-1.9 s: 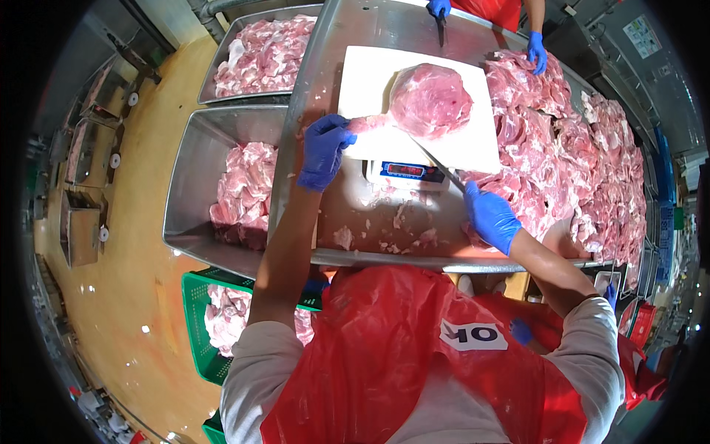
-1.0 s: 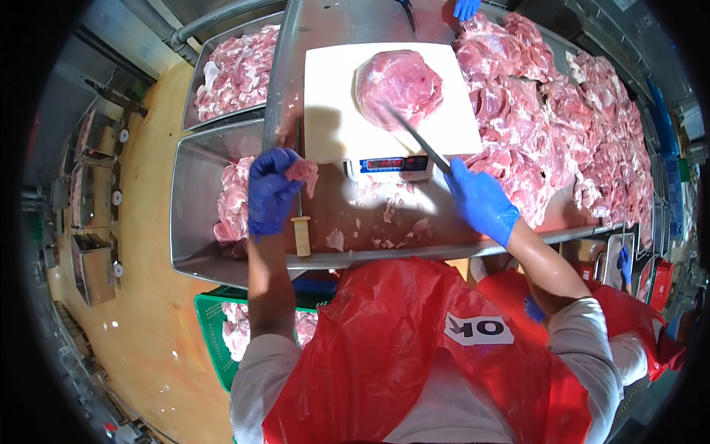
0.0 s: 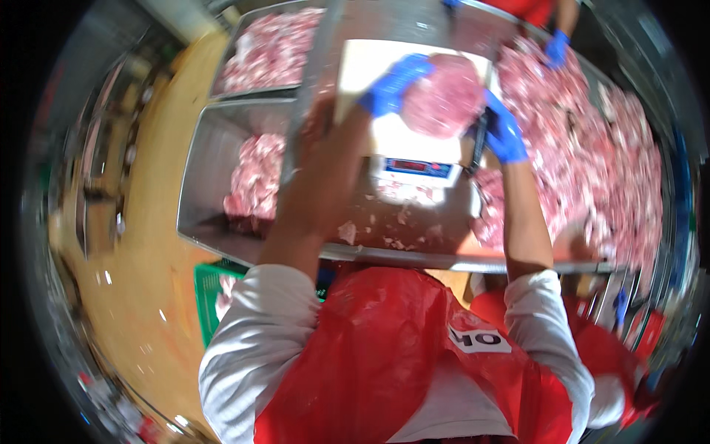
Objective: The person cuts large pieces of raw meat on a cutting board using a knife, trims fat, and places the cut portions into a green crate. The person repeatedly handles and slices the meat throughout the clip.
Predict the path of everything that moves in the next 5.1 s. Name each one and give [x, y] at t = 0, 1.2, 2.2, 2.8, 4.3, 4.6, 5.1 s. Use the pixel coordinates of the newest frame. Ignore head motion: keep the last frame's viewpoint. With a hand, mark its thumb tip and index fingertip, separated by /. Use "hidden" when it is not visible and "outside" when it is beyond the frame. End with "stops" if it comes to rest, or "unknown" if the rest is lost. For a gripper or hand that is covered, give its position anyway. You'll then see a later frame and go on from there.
black-handled butcher knife: [484, 120] [527, 271] [525, 250] [531, 264] [543, 252] [548, 257] [547, 240]
large slab of raw meat: [501, 209] [501, 209] [515, 217] [507, 225] [505, 218] stops
left hand: [425, 72]/[437, 64] [474, 225]/[474, 207] [513, 191]/[506, 183] [500, 202]/[498, 200] [498, 179]/[490, 159] [503, 185]/[497, 181] [499, 169]/[493, 163]
right hand: [489, 99]/[480, 100] [522, 275]/[516, 270] [524, 253]/[518, 251] [529, 264]/[522, 263] [541, 249]/[539, 250] [543, 257]/[542, 258] [542, 244]/[541, 248]

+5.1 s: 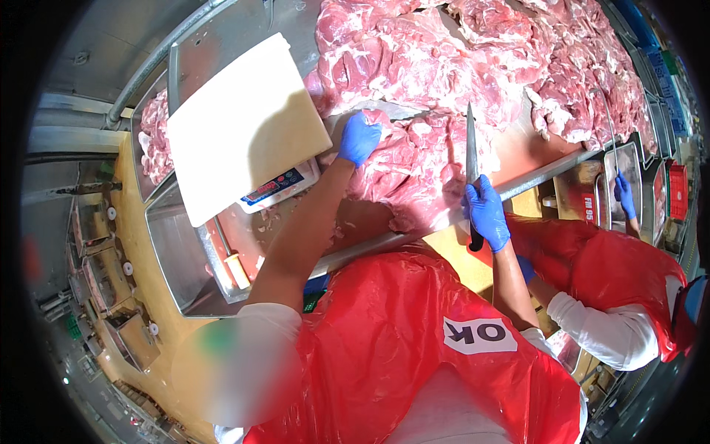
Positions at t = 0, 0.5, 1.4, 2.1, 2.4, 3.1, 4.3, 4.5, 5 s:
black-handled butcher knife: [473, 178] [468, 190] [425, 195] [411, 226] [401, 234] [369, 218] [356, 274] [390, 203] [417, 168]
large slab of raw meat: [419, 169] [414, 168] [428, 158] [421, 168] [399, 176] [369, 175] stops
long fatty strip of meat: hidden hidden [387, 157] [403, 155] [398, 148] [309, 161] [216, 383] outside [249, 390]
left hand: [379, 124]/[372, 121] [392, 133]/[394, 127] [412, 135]/[419, 127] [412, 150]/[428, 125] [403, 159]/[420, 140] [301, 144]/[306, 141] [144, 415]/[136, 395] outside [225, 397]/[215, 403]
right hand: [468, 185]/[470, 191] [463, 194]/[464, 198] [403, 182]/[407, 187] [392, 204]/[389, 208] [383, 221]/[382, 228] [356, 221]/[356, 214] [374, 276]/[369, 270] [396, 213]/[393, 211] [417, 174]/[415, 176]

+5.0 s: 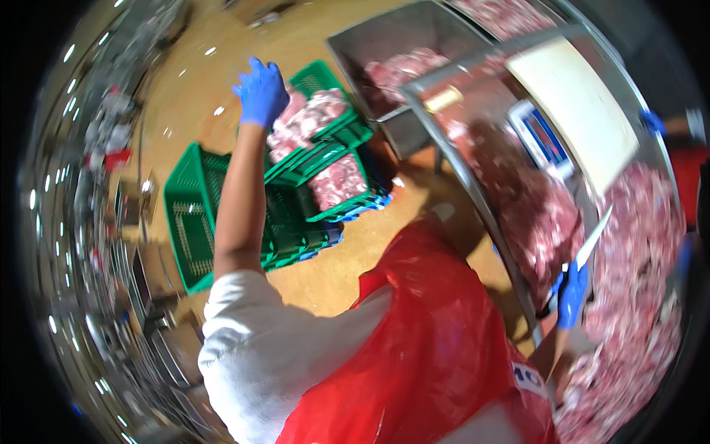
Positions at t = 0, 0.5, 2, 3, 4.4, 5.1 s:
black-handled butcher knife: [578, 261] [569, 316] [556, 294] [565, 285] [527, 283] [510, 292]
large slab of raw meat: [538, 216] [538, 216] [546, 265] [547, 272] [571, 260] [562, 245]
thick marbled chunk of meat: hidden hidden hidden hidden [563, 240] [550, 229]
left hand: [281, 84]/[267, 72] [517, 229]/[545, 219] [569, 243]/[560, 231] [565, 250]/[557, 239] [572, 234]/[582, 221] [560, 224]/[574, 215]
right hand: [574, 262]/[570, 261] [567, 313]/[560, 313] [544, 307]/[547, 307] [554, 300]/[560, 298] [534, 272]/[538, 270] [524, 263]/[533, 256]

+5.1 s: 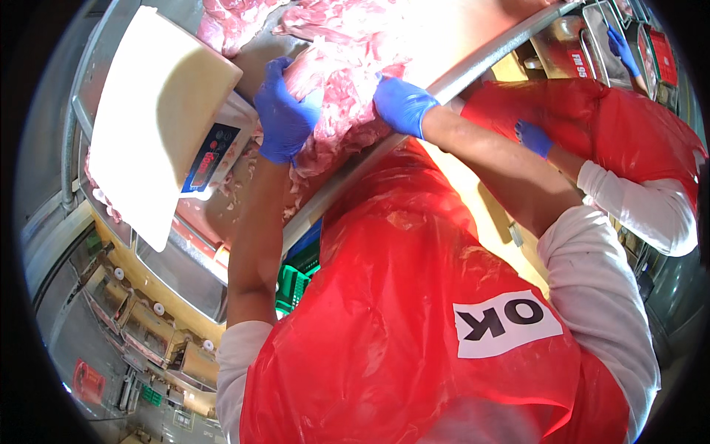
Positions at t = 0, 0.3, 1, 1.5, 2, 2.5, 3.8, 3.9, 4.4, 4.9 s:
black-handled butcher knife: [431, 132] [438, 147] [404, 139] [355, 167] [351, 190] [335, 107] [180, 48] [170, 67] [159, 91] [182, 101]
large slab of raw meat: [349, 72] [358, 66] [440, 62] [440, 62] [440, 62] [320, 122] [250, 198] stops
thick marbled chunk of meat: [330, 105] [335, 104] [388, 123] [459, 121] hidden [42, 234] [118, 148] [115, 147] [118, 145] [123, 141]
left hand: [317, 85]/[296, 66] [312, 90]/[288, 68] [352, 123]/[330, 79] [254, 106]/[141, 25] unknown
right hand: [386, 105]/[373, 89] [453, 165]/[455, 156] [401, 147]/[387, 145] [333, 173]/[321, 160] [356, 199]/[356, 200] [305, 93]/[306, 91] [167, 58]/[181, 62] [162, 80]/[181, 74] [170, 109]/[176, 109] [193, 126]/[193, 127]

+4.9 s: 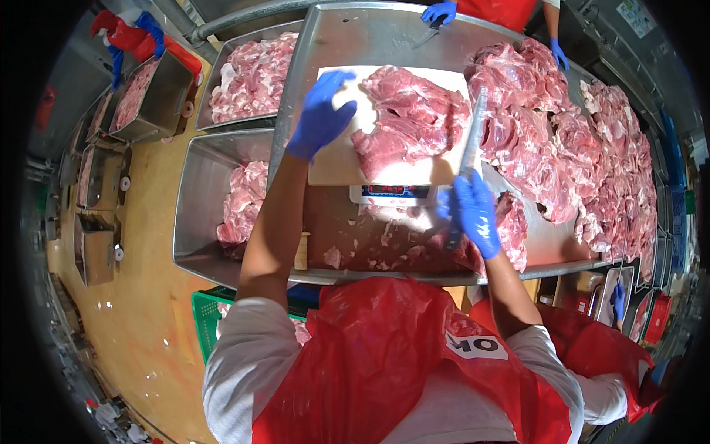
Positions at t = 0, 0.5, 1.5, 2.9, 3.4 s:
black-handled butcher knife: [468, 164] [393, 129] [462, 198] [484, 115] [435, 106]
small lean piece of meat: hidden [378, 147] [354, 170] hidden hidden
left hand: [354, 106]/[356, 75] [381, 158]/[373, 139] [342, 186]/[346, 161] [386, 133]/[385, 114] [385, 120]/[382, 94]
right hand: [459, 179]/[451, 177] [403, 159]/[406, 155] [468, 231]/[474, 216] [481, 112]/[480, 118] [429, 112]/[428, 121]

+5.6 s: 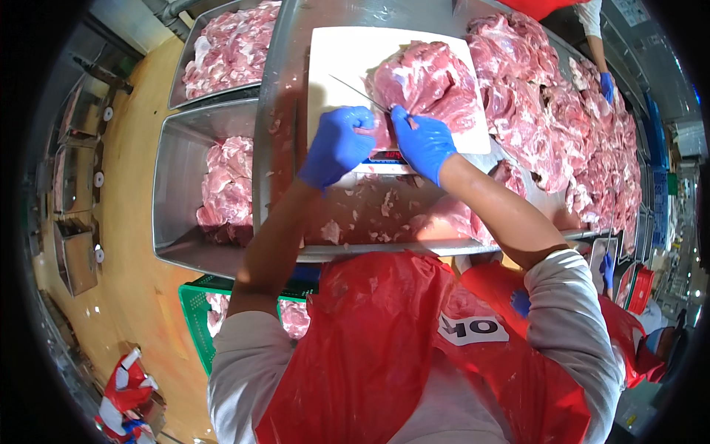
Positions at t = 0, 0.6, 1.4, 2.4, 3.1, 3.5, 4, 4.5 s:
black-handled butcher knife: [383, 109] [462, 167] [508, 183] [493, 117] [506, 101] [397, 109] [390, 112] [443, 171]
thick marbled chunk of meat: [427, 89] [427, 89] [427, 89] [429, 84] [436, 72] stops
tapered meat trimming: [375, 133] [331, 172] [168, 36] hidden hidden hidden hidden hidden
left hand: [363, 129]/[358, 126] [298, 187]/[303, 169] [127, 12]/[131, 10] [382, 114]/[387, 57] [364, 116]/[361, 90] [379, 111]/[380, 103] [380, 113]/[382, 108] [388, 142]/[385, 135]
right hand: [413, 136]/[411, 122] [466, 195]/[466, 174] [505, 196]/[501, 201] [486, 126]/[478, 120] [503, 99]/[497, 105] [410, 133]/[410, 121] [402, 134]/[400, 121] [452, 194]/[454, 176]

